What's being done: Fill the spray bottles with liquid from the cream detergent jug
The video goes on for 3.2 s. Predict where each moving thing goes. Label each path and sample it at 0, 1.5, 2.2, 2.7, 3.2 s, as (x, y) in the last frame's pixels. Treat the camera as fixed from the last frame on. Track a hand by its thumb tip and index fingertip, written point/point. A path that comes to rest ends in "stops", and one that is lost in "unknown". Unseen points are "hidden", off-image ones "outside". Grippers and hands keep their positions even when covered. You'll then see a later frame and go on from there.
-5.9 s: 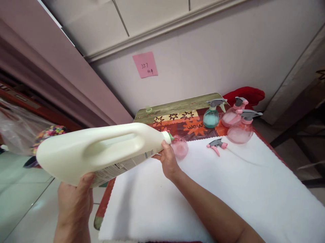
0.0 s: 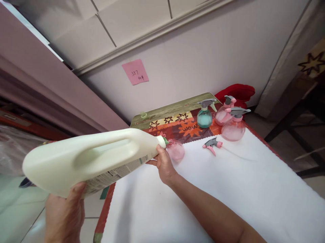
cream detergent jug: (91, 161) (90, 158) (90, 157) (89, 156) (88, 154)
left hand: (90, 176)/(80, 166) (88, 175)/(81, 168) (90, 170)/(79, 158) unknown

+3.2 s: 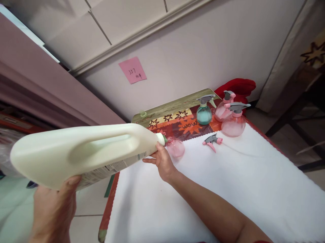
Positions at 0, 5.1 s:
cream detergent jug: (85, 155) (78, 155)
left hand: (88, 167)/(78, 155) (83, 183)/(80, 150)

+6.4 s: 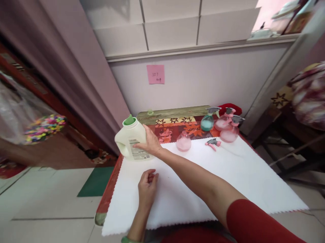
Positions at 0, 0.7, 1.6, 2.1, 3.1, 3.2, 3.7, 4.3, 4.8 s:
pink and grey spray head with tube: (213, 143) (213, 141) (236, 95) (219, 93) (193, 113) (190, 118) (194, 119) (193, 121) (191, 121)
left hand: (158, 174)/(155, 171) (189, 151)/(175, 141) (179, 146)/(176, 138) (175, 147)/(177, 137) (170, 145)/(182, 139) (170, 145)/(182, 140) (168, 146)/(189, 143) (166, 144)/(190, 146) (166, 143)/(188, 145)
right hand: (132, 146)/(141, 126) (216, 143)/(218, 142) (227, 93)/(221, 97) (207, 93)/(206, 96) (187, 116)/(189, 120) (185, 120)/(187, 125) (186, 121)/(183, 126) (184, 124)/(184, 129) (183, 124)/(181, 129)

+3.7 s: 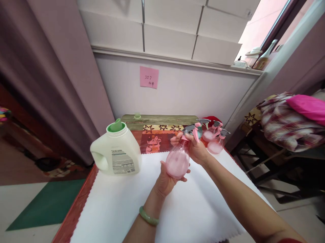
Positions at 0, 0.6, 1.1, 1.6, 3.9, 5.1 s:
pink and grey spray head with tube: (191, 131) (190, 133) (187, 133) (189, 134) (192, 137) (188, 144)
left hand: (161, 160)/(183, 157) (158, 157)/(184, 160) (158, 156)/(181, 159) (177, 167)/(170, 155) (171, 160)/(174, 152) (162, 155)/(176, 150)
right hand: (185, 134)/(180, 138) (182, 137)/(180, 142) (180, 136)/(177, 142) (182, 135)/(180, 141) (181, 141)/(179, 138) (169, 169)/(179, 152)

